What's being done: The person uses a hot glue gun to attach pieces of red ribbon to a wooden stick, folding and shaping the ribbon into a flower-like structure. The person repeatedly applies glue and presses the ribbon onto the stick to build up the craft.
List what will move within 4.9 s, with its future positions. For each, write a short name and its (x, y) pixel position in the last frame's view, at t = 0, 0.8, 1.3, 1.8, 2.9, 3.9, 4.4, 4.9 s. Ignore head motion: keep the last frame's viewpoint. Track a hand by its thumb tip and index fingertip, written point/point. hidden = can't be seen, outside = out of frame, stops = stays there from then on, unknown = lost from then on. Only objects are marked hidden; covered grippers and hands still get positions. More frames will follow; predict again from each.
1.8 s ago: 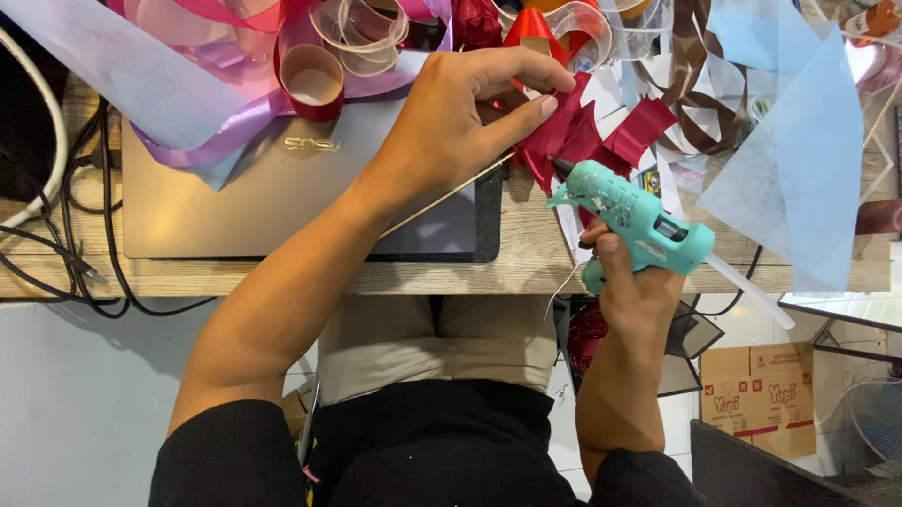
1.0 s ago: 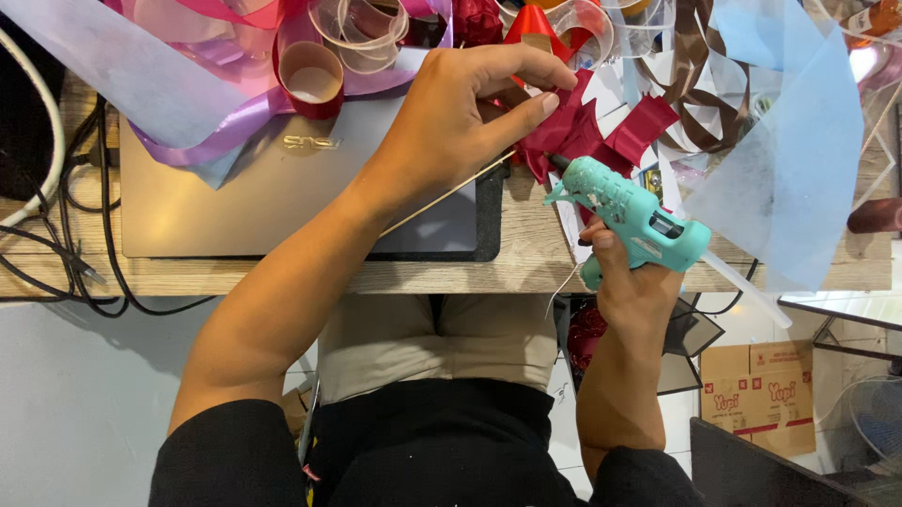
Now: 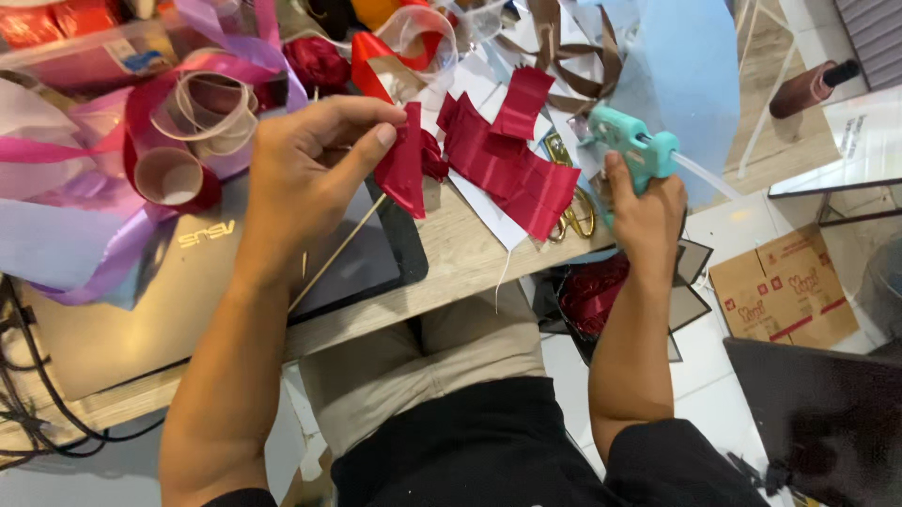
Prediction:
teal hot glue gun: (634, 148) (722, 153) (719, 170) (680, 128) (649, 145) stops
red satin ribbon piece: (403, 162) (407, 165) (408, 165) (410, 164) (376, 144) (350, 139) (347, 137) (363, 143)
left hand: (393, 128)/(403, 115) (396, 133)/(406, 119) (395, 135)/(405, 123) (399, 133)/(405, 112) (370, 119)/(354, 106) (353, 94)/(319, 69) (344, 91)/(307, 67) (362, 101)/(318, 72)
right hand: (614, 150)/(610, 169) (699, 152)/(693, 178) (701, 167)/(681, 176) (650, 134)/(667, 151) (400, 73)/(394, 69) (373, 99)/(364, 97) (382, 107)/(351, 92) (384, 98)/(390, 108)

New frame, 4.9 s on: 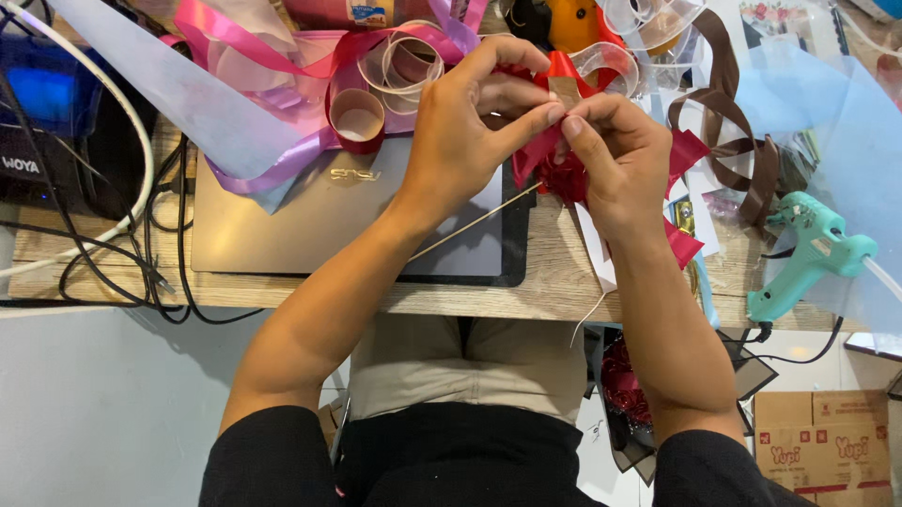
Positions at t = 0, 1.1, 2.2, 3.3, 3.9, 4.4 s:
red satin ribbon piece: (537, 148) (531, 151) (532, 110) (570, 90) (565, 105) (578, 102)
left hand: (563, 112)/(541, 74) (563, 111)/(543, 70) (538, 81)/(522, 58) (562, 126)/(546, 70) (566, 141)/(564, 75) (571, 137)/(564, 85)
right hand: (568, 116)/(567, 126) (561, 122)/(559, 126) (531, 149)/(521, 157) (570, 128)/(579, 128) (565, 130)/(597, 130) (577, 131)/(582, 122)

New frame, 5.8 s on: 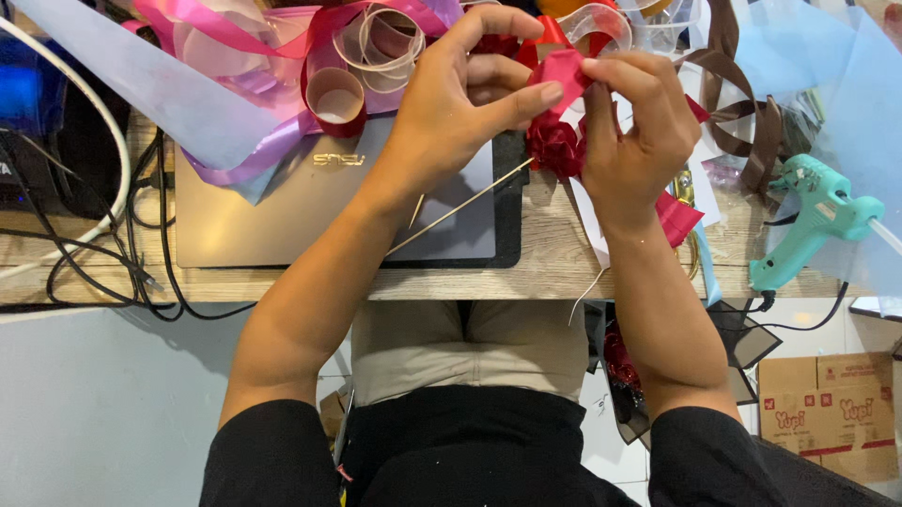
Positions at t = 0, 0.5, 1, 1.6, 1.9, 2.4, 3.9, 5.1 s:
red satin ribbon piece: (561, 77) (561, 84) (556, 85) (500, 27) (496, 40) (528, 82) (523, 90) (503, 115)
folded red ribbon petal: hidden hidden hidden (494, 107) (543, 74) (581, 75) (573, 96) hidden
left hand: (554, 88)/(538, 42) (563, 115)/(544, 40) (539, 105)/(534, 34) (495, 31)/(471, 5) (507, 52)/(516, 32) (538, 109)/(547, 63) (541, 95)/(549, 76) (534, 115)/(541, 100)
right hand: (593, 68)/(589, 66) (578, 73)/(582, 75) (582, 69)/(579, 74) (505, 138)/(496, 126) (538, 97)/(554, 66) (573, 80)/(613, 54) (554, 91)/(564, 79) (623, 56)/(622, 62)

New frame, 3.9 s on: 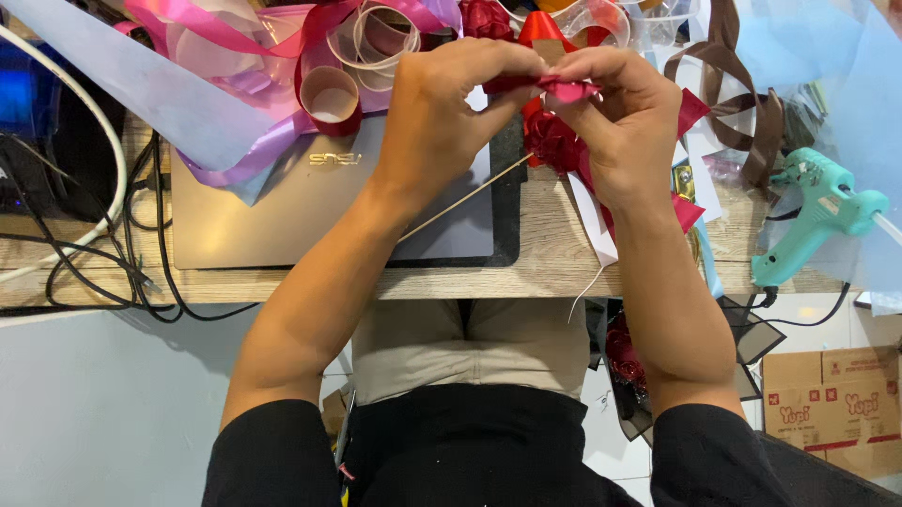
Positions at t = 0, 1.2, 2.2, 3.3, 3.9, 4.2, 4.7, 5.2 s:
teal hot glue gun: (827, 201) (827, 201) (827, 201) outside (677, 39) (682, 82) (671, 85) (669, 77)
red satin ribbon piece: (519, 85) (512, 107) (483, 88) stops
red satin ribbon piece: hidden hidden (629, 126) (554, 115) (506, 70) (520, 68) (524, 72) (525, 74)
left hand: (537, 90)/(544, 71) (531, 110)/(538, 95) (574, 168)/(589, 120) (555, 119)/(568, 95) (519, 59)/(526, 23) (525, 57)/(530, 25) (529, 61)/(536, 29) (533, 67)/(538, 33)
right hand: (551, 86)/(560, 73) (621, 49)/(620, 55) (640, 132)/(661, 90) (828, 223)/(842, 218) (643, 63)/(644, 44) (640, 98)/(637, 95) (632, 97)/(635, 93) (632, 92)/(643, 77)

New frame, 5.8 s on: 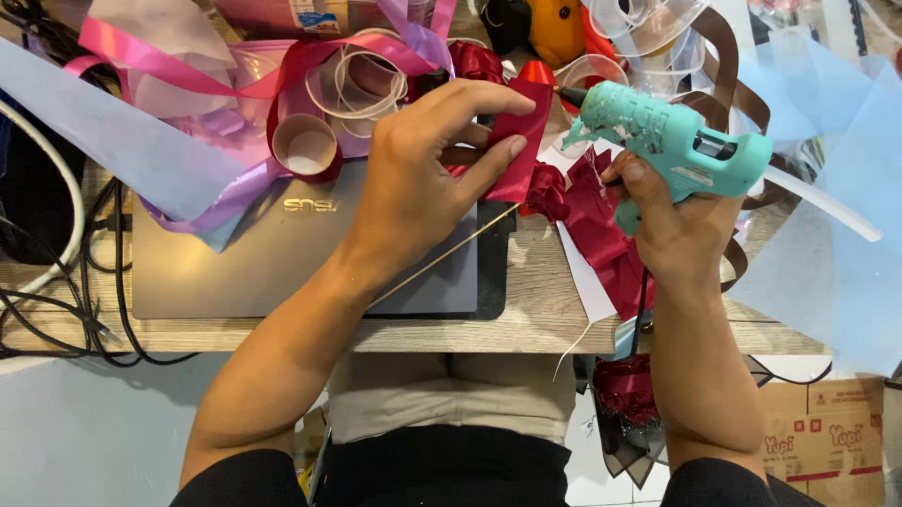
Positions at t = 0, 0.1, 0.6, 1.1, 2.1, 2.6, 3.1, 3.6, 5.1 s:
teal hot glue gun: (672, 142) (673, 143) (673, 143) (667, 154) (634, 167) (659, 146) (631, 161) (723, 194) (781, 269)
red satin ribbon piece: (517, 141) (517, 140) (517, 141) (488, 79) (489, 87) (498, 101) (501, 114) (508, 137) (504, 147)
left hand: (522, 138)/(529, 110) (522, 138)/(530, 110) (522, 139)/(530, 110) (495, 111)/(485, 53) (492, 101)/(474, 56) (498, 114)/(484, 69) (503, 122)/(496, 78) (509, 139)/(500, 102) (509, 138)/(517, 124)
right hand: (631, 155)/(641, 144) (632, 156)/(641, 146) (631, 157)/(648, 131) (630, 170)/(635, 157) (599, 182)/(607, 176) (626, 163)/(640, 149) (606, 193)/(636, 184) (702, 221)/(716, 207) (603, 142)/(614, 161)

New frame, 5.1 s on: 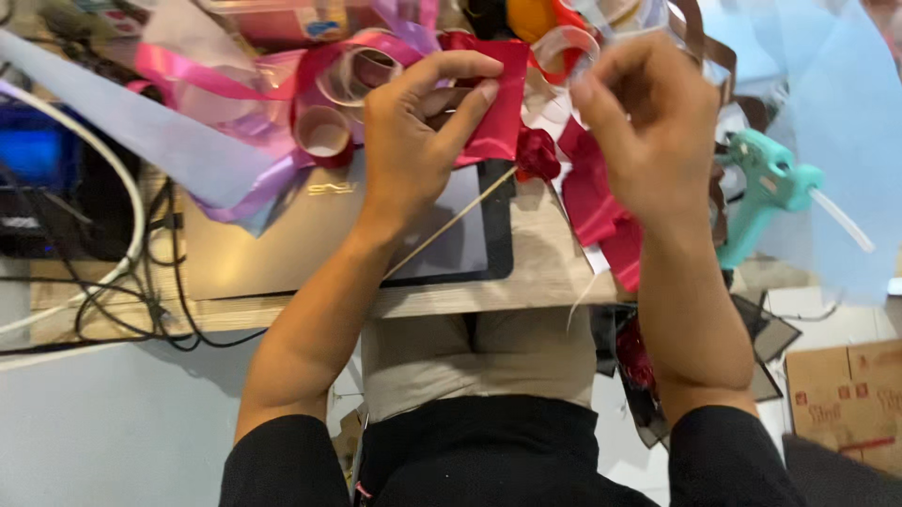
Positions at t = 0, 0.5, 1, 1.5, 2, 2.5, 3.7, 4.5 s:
red satin ribbon piece: (493, 101) (502, 104) (504, 116) (487, 135) (492, 139) (500, 147) (524, 77) (521, 79)
left hand: (494, 86)/(499, 72) (501, 90)/(507, 70) (497, 94)/(507, 61) (495, 84)/(484, 70) (503, 88)/(477, 57) (508, 91)/(475, 70) (495, 85)/(492, 67) (512, 100)/(485, 87)
right hand: (576, 79)/(588, 95) (531, 79)/(543, 75) (524, 81)/(523, 81) (511, 96)/(505, 98) (507, 102)/(516, 110) (506, 103)/(509, 112) (530, 88)/(536, 93) (527, 87)/(543, 91)

